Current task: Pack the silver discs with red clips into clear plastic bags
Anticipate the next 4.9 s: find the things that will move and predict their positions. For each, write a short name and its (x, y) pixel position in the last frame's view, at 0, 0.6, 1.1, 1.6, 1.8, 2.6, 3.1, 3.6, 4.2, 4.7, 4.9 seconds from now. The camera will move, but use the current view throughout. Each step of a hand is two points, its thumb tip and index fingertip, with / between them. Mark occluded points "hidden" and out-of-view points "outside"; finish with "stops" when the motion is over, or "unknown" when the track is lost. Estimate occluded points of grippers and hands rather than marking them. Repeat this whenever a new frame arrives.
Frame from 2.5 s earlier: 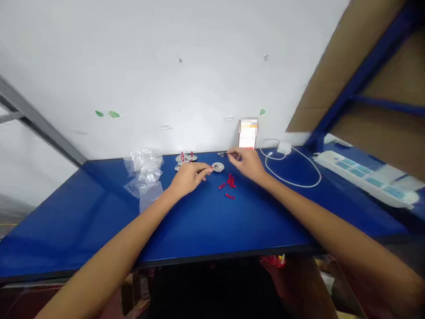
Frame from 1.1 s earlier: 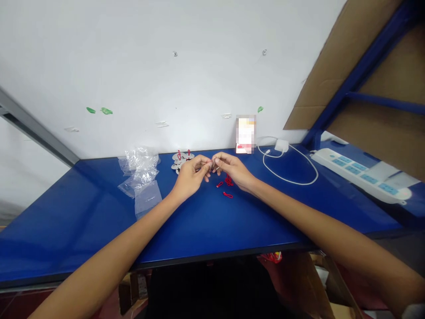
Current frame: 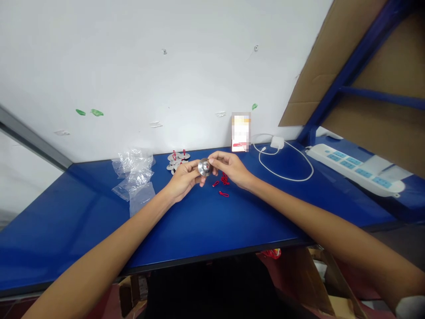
left hand: (210, 170)/(210, 170) (208, 169)/(207, 169) (209, 173)/(204, 172) (207, 173)/(208, 171) (209, 173)/(207, 173) (208, 172)/(209, 166) (206, 172)/(207, 169) (207, 174)/(204, 173) (198, 160)/(203, 157) (203, 168)/(208, 168) (203, 172)/(207, 173)

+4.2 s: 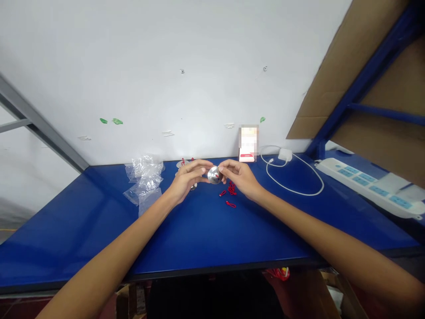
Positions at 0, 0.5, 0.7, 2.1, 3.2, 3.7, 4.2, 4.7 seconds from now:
silver disc: (214, 175) (216, 176) (216, 178) (184, 171) hidden hidden hidden hidden
silver disc: hidden hidden hidden (217, 174) (217, 174) (218, 174) (218, 173) (221, 164)
red clip: (223, 193) (223, 193) (223, 193) (222, 193) (208, 182) (211, 183) hidden hidden
left hand: (207, 170)/(212, 167) (212, 177)/(216, 178) (211, 181)/(215, 182) (186, 162)/(185, 159) (212, 185)/(216, 181) (214, 186)/(218, 183) (216, 183)/(213, 185) (215, 177)/(211, 184)
right hand: (217, 169)/(218, 171) (215, 171)/(217, 173) (214, 173)/(216, 175) (227, 190)/(220, 189) (223, 179)/(216, 174) (224, 178)/(218, 179) (224, 177)/(219, 178) (226, 164)/(222, 164)

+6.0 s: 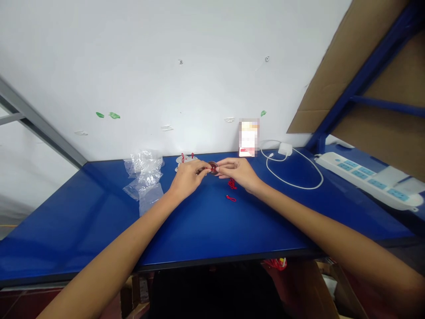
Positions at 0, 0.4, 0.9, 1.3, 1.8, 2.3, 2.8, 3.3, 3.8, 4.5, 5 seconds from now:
silver disc: (214, 167) (213, 168) (213, 169) (213, 168) (212, 168) (211, 167) (212, 166) (216, 164) (215, 168) (209, 165) (184, 168)
red clip: (212, 167) (212, 168) (212, 167) (213, 168) (213, 166) (212, 167) (212, 165) (219, 165) (217, 166) (207, 164) (184, 165)
left hand: (209, 170)/(213, 171) (208, 169)/(212, 168) (209, 170)/(211, 170) (210, 169)/(212, 170) (209, 170)/(212, 172) (210, 168)/(212, 170) (213, 167)/(212, 167) (211, 166)/(214, 160) (210, 170)/(213, 170) (203, 165)/(207, 167) (182, 158)/(183, 158)
right hand: (215, 169)/(215, 167) (215, 169)/(215, 167) (213, 169)/(214, 168) (214, 170)/(214, 168) (213, 171)/(215, 168) (213, 171)/(212, 171) (214, 170)/(215, 168) (220, 165)/(220, 162) (218, 168)/(218, 166) (218, 164)/(218, 164) (226, 161)/(223, 161)

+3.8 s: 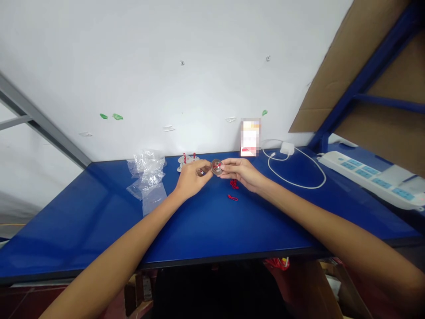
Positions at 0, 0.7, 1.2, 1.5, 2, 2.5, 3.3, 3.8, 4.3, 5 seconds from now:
silver disc: (216, 167) (210, 165) (186, 168) (187, 170) (187, 171) hidden hidden hidden hidden hidden
red clip: (218, 166) (209, 164) (186, 164) hidden hidden hidden hidden hidden hidden hidden
silver disc: hidden (221, 169) (221, 169) (221, 169) (221, 169) (220, 168) (210, 164) (212, 165) stops
left hand: (212, 170)/(215, 170) (205, 164)/(208, 166) (184, 158)/(185, 158) (185, 154)/(186, 151) (186, 156)/(186, 152) (193, 155)/(195, 152) (212, 166)/(211, 166) (214, 169)/(212, 169) (216, 170)/(213, 171) (215, 172)/(213, 174)
right hand: (219, 167)/(219, 166) (220, 163)/(219, 163) (228, 160)/(224, 160) (229, 166)/(224, 167) (225, 174)/(221, 173) (227, 164)/(221, 166) (236, 178)/(229, 181) (234, 179)/(232, 181) (230, 174)/(227, 170) (233, 175)/(228, 179)

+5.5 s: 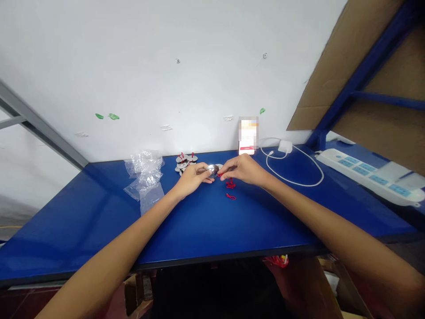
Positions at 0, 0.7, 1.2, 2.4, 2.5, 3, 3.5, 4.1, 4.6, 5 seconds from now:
silver disc: (212, 169) (208, 169) (210, 168) (214, 166) (214, 166) (215, 168) (216, 167) (216, 167) (218, 165) (220, 165)
red clip: (220, 175) (220, 172) (216, 171) (213, 170) (214, 169) stops
left hand: (217, 171)/(213, 174) (214, 172)/(210, 163) (214, 171)/(212, 162) (216, 174)/(219, 162) (216, 174)/(220, 160) (220, 178)/(219, 161) (222, 176)/(219, 160) (222, 177)/(220, 160) (221, 175)/(216, 162) (218, 172)/(220, 162)
right hand: (220, 179)/(218, 176) (219, 174)/(219, 173) (215, 172)/(214, 172) (218, 170)/(214, 171) (218, 171)/(214, 172) (218, 169)/(216, 171) (216, 169)/(216, 168) (215, 171)/(222, 162) (217, 171)/(211, 161) (216, 174)/(214, 165)

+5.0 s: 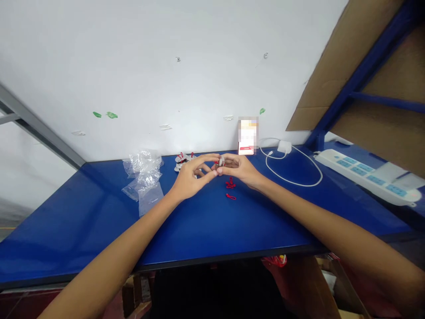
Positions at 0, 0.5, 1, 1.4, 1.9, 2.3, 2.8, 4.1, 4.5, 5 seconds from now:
silver disc: (220, 165) (220, 166) (219, 164) (215, 165) (185, 166) (183, 167) hidden hidden hidden hidden
red clip: (216, 167) (217, 167) (215, 164) (211, 164) (185, 162) (184, 163) hidden hidden hidden hidden
red clip: hidden hidden hidden hidden hidden hidden hidden (228, 182) (224, 173) (216, 168)
left hand: (219, 172)/(221, 163) (216, 168)/(217, 167) (213, 164)/(211, 166) (209, 163)/(208, 164) (183, 153)/(184, 154) (182, 155)/(182, 155) (186, 160)/(190, 158) (193, 158)/(199, 158) (197, 161)/(202, 162) (218, 172)/(219, 166)
right hand: (217, 174)/(215, 165) (214, 179)/(215, 165) (215, 176)/(217, 164) (212, 174)/(215, 164) (223, 165)/(218, 164) (224, 167)/(221, 168) (226, 166)/(221, 167) (229, 184)/(227, 186) (227, 174)/(225, 177) (218, 172)/(217, 175)

